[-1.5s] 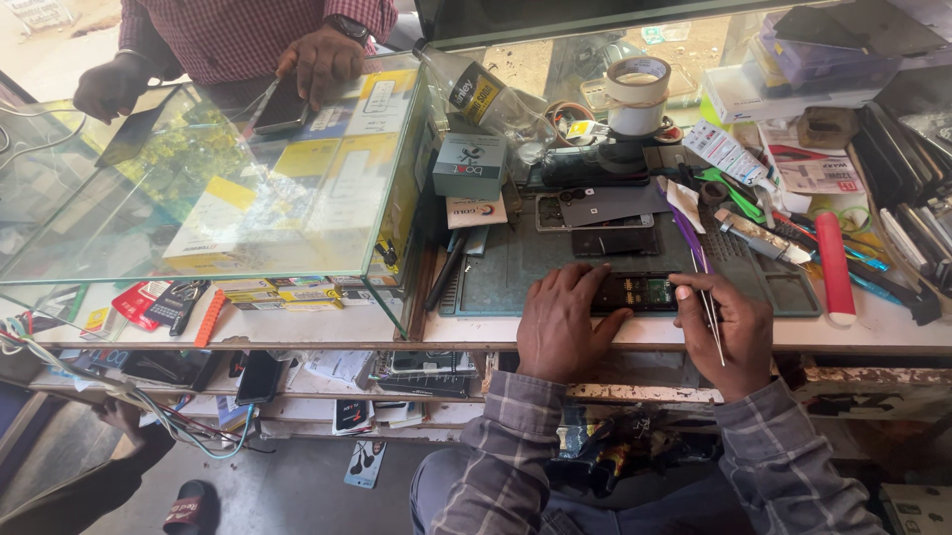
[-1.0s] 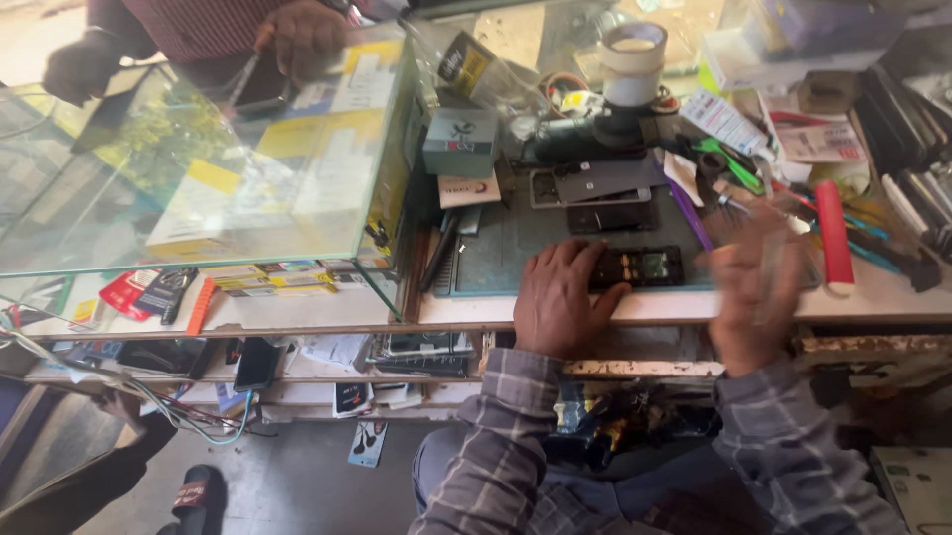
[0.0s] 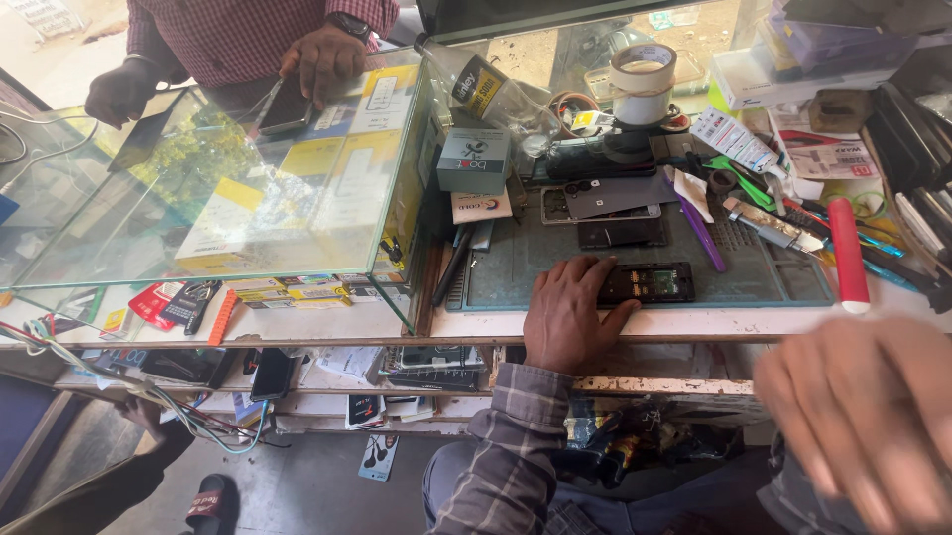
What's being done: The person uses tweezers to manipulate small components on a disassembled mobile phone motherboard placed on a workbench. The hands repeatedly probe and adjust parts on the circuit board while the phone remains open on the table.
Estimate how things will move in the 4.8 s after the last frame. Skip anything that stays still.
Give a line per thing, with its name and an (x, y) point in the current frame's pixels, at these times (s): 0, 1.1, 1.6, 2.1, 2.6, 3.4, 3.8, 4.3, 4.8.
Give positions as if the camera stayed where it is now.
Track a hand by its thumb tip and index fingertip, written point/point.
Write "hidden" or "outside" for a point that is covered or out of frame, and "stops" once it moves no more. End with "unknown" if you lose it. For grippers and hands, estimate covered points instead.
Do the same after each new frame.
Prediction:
metal tweezers: hidden (739, 280) (752, 253) (807, 325) (905, 451) hidden hidden (837, 321) (744, 292)
right hand: outside/(944, 328) (686, 312)/(698, 256) (809, 260)/(726, 213) outside outside/(892, 408) (725, 393)/(762, 401) outside (894, 326)/(840, 328) (715, 285)/(713, 276)

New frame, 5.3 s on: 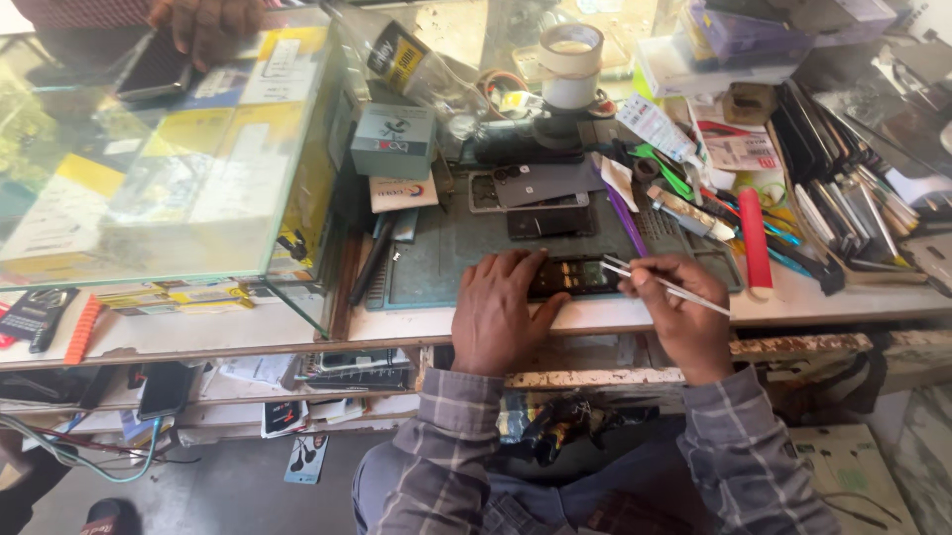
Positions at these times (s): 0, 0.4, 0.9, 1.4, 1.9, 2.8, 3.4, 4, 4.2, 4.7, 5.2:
metal tweezers: (665, 285) (648, 279) (642, 281) (629, 280) (625, 282) (627, 283) (621, 280) (622, 281) (630, 281) stops
opened black phone with exposed circuit board: (571, 276) (557, 262) stops
left hand: (563, 297)/(538, 249) (552, 286)/(524, 233) stops
right hand: (635, 275)/(633, 266) (611, 268)/(612, 261) (605, 271)/(606, 264) (596, 271)/(597, 261) (593, 271)/(596, 260) (592, 275)/(598, 265) stops

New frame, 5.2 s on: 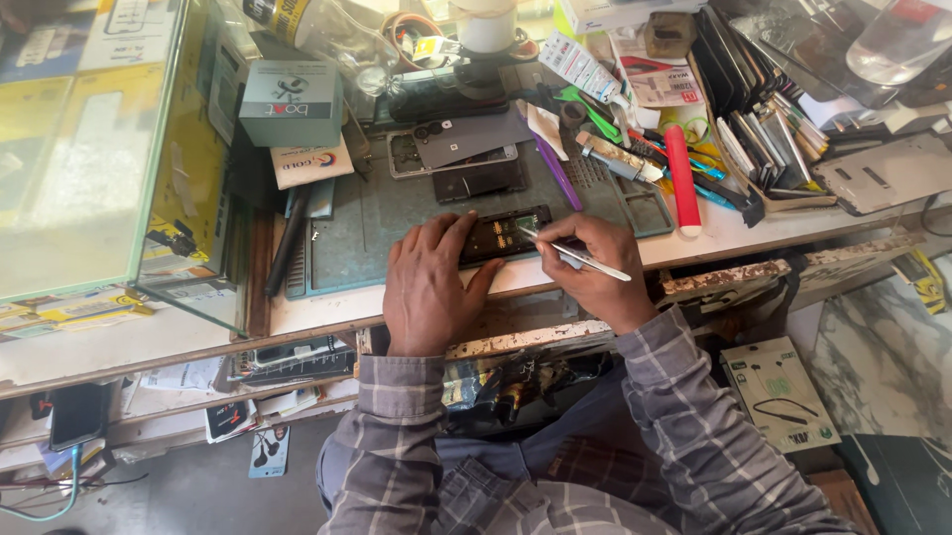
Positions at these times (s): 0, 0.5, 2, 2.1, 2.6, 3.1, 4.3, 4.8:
right hand: (541, 248)/(546, 236) (541, 251)/(546, 239) (539, 247)/(548, 238) (540, 248)/(547, 240) (544, 252)/(551, 244) (542, 244)/(547, 234) (559, 234)/(566, 222) (557, 237)/(564, 223)

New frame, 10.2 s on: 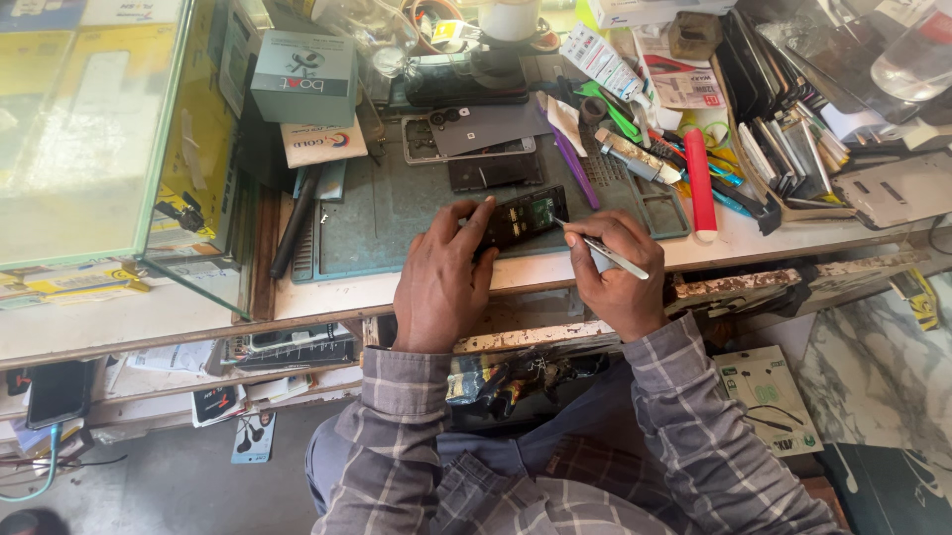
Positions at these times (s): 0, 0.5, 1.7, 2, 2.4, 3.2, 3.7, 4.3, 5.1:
metal tweezers: (601, 248) (604, 240) (605, 245) (609, 246) (607, 239) (604, 235) (607, 248) (608, 251) (710, 184)
right hand: (573, 233)/(576, 226) (569, 229)/(576, 219) (564, 230)/(574, 224) (564, 231)/(576, 226) (563, 229)/(574, 222) (562, 228)/(571, 221) (569, 232)/(577, 227) (573, 233)/(579, 228) (676, 148)/(653, 113)

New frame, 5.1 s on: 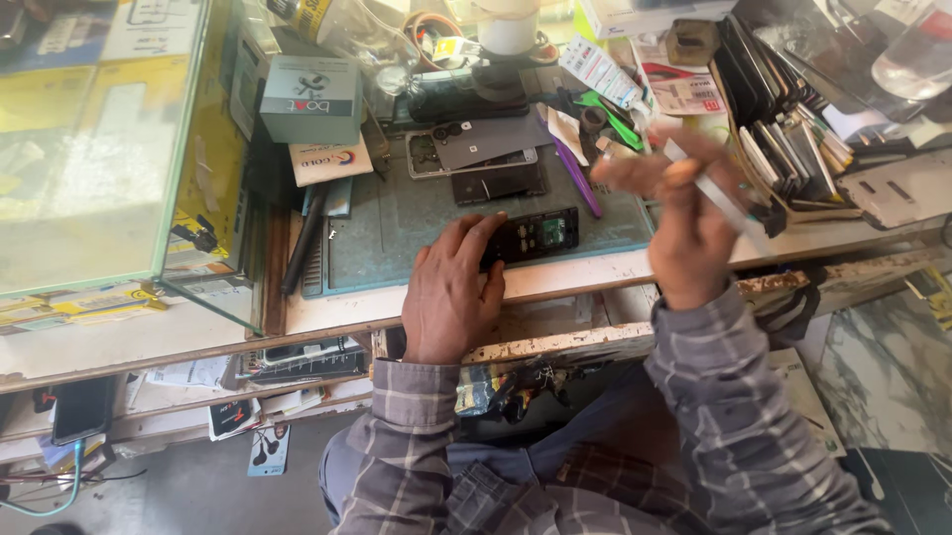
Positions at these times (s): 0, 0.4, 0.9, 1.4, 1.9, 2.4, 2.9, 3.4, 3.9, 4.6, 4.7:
metal tweezers: (711, 190) (599, 229) (601, 229) (604, 227) (609, 228) (604, 229) (598, 229) (584, 234) (580, 235) (581, 238) (591, 235)
right hand: (676, 156)/(651, 122) (569, 222)/(571, 201) (570, 223)/(575, 204) (589, 222)/(576, 204) (588, 222)/(584, 205) outside (561, 229)/(570, 198) (548, 240)/(555, 209) (549, 240)/(551, 212) (557, 237)/(552, 209) (582, 228)/(568, 205)

